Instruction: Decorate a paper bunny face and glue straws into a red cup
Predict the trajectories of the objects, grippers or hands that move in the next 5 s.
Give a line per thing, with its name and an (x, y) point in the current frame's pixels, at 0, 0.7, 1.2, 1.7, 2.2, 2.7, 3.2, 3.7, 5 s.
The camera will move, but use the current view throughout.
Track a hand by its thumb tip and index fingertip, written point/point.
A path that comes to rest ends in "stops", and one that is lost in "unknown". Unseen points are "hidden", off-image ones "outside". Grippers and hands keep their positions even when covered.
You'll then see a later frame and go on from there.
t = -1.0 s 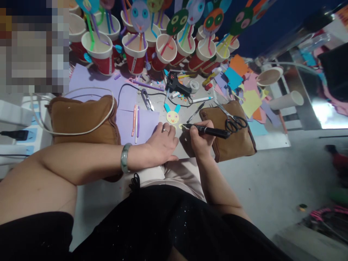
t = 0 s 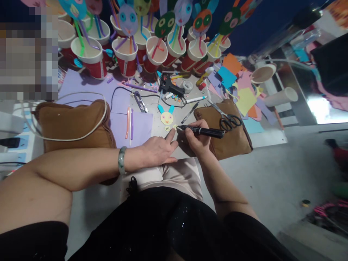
thick black marker: (202, 130) (200, 132) (200, 132) (202, 132) (202, 132) (203, 132) (201, 133) (187, 131) (188, 143)
left hand: (176, 161)/(173, 143) (177, 159)/(174, 141) (176, 157)/(172, 141) (176, 157)/(172, 141) (176, 157)/(172, 141) (176, 157)/(172, 141) (181, 158)/(172, 150) (187, 174)/(173, 166) (204, 167)/(197, 166)
right hand: (185, 128)/(189, 128) (182, 129)/(186, 128) (183, 129)/(186, 129) (184, 129)/(188, 128) (185, 129)/(189, 129) (185, 129)/(189, 130) (192, 124)/(193, 116) (188, 125)/(186, 119) (206, 172)/(214, 168)

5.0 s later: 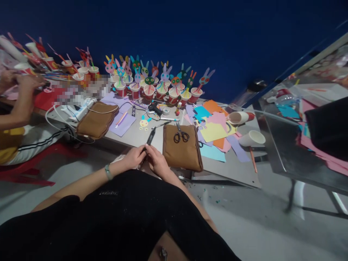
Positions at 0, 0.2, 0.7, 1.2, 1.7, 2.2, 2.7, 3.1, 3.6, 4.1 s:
thick black marker: (150, 138) (148, 128) (179, 117) (185, 114) (187, 115) (179, 113) stops
black-handled scissors: (180, 133) (180, 133) (180, 133) (180, 133) (180, 133) (180, 133) (180, 130) (193, 134) (191, 136) (191, 136)
thin ballpoint pen: (162, 125) (162, 125) (162, 125) (162, 125) (162, 125) (162, 125) (162, 125) (162, 125) (160, 124) (163, 132)
left hand: (147, 151)/(147, 153) (148, 138)/(144, 139) (174, 121)/(170, 119) (179, 120)/(177, 118) (184, 117)/(180, 116) (146, 141)/(148, 141) (142, 142)/(142, 142) (136, 145)/(137, 143) (140, 140)/(141, 141) (142, 141)/(145, 137)
right hand: (150, 158)/(145, 144) (158, 160)/(156, 149) (175, 171)/(173, 168) (175, 175)/(172, 172) (175, 157)/(173, 154) (182, 156)/(181, 154) (177, 133)/(182, 130) (186, 134)/(193, 133) (162, 122)/(162, 126) (162, 128)/(164, 129)

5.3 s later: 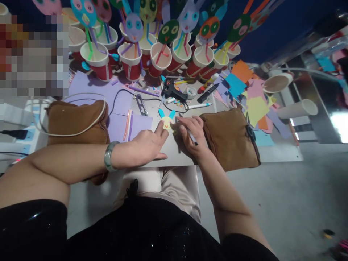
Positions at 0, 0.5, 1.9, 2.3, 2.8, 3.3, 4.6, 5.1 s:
thin ballpoint pen: (190, 134) (202, 127) (193, 132) (192, 133) (192, 133) (193, 132) (188, 136) (187, 135)
right hand: (182, 126)/(177, 118) (192, 121)/(190, 120) (180, 130)/(181, 131) (179, 130)/(181, 131) (179, 130)/(180, 131) (180, 130)/(181, 131) (177, 133)/(178, 133) (176, 133)/(177, 133)

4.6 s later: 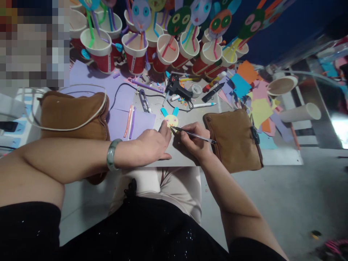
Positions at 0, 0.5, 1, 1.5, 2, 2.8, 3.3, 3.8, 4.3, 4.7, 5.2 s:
thin ballpoint pen: (194, 135) (192, 134) (192, 134) (191, 135) (192, 135) (203, 133) (198, 133) (193, 134) (192, 135) (193, 135) (199, 134)
right hand: (181, 132)/(183, 132) (180, 131)/(181, 131) (180, 131)/(182, 132) (180, 131)/(181, 131) (180, 132)/(182, 132) (189, 127)/(191, 128) (185, 129)/(187, 131) (181, 132)/(182, 132) (180, 131)/(181, 131) (181, 132)/(182, 132) (185, 130)/(188, 131)

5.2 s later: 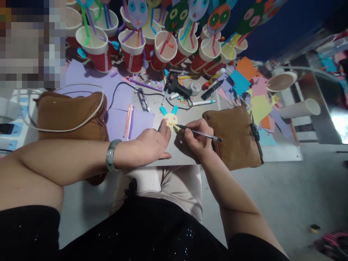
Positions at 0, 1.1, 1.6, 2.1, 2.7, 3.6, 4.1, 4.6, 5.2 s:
thin ballpoint pen: (198, 133) (199, 132) (198, 132) (193, 134) (193, 134) (199, 120) (188, 124) (184, 117) (192, 120)
left hand: (170, 157)/(169, 127) (169, 157)/(169, 127) (170, 157)/(169, 126) (169, 157)/(169, 126) (168, 157)/(169, 127) (177, 144)/(168, 128) (148, 147)/(138, 141) (128, 120)/(120, 114) (126, 114)/(118, 116)
right hand: (185, 128)/(187, 129) (186, 127)/(188, 129) (185, 128)/(187, 129) (180, 131)/(182, 131) (180, 130)/(181, 130) (196, 122)/(196, 111) (195, 121)/(192, 109) (194, 121)/(191, 109) (220, 114)/(218, 101)

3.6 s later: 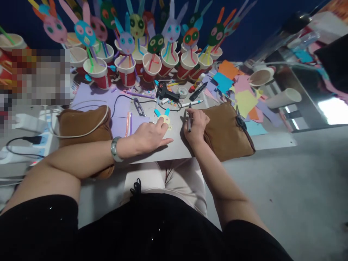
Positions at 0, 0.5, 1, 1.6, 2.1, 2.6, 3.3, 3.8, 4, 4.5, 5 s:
thin ballpoint pen: (189, 119) (181, 123) (177, 118) (184, 119) stops
red paper cup: (262, 77) (262, 77) (262, 77) (262, 77) (262, 77) (265, 73) (273, 72) (272, 75) (267, 74) (279, 66) outside
left hand: (171, 141)/(163, 128) (145, 144)/(137, 141) (128, 125)/(121, 121) (126, 121)/(120, 123) (132, 120)/(125, 130) (132, 120)/(125, 131) (132, 120)/(124, 131) (133, 119)/(125, 131) (133, 120)/(125, 131) (133, 119)/(125, 130) (132, 118)/(126, 128)
right hand: (187, 121)/(185, 111) (186, 120)/(182, 110) (185, 121)/(182, 110) (204, 111)/(200, 101) (278, 75)/(285, 72) (275, 72)/(277, 70) (291, 66)/(289, 64) (288, 67)/(286, 65) (287, 67)/(281, 67) (299, 59)/(292, 57) (330, 28)/(313, 33)

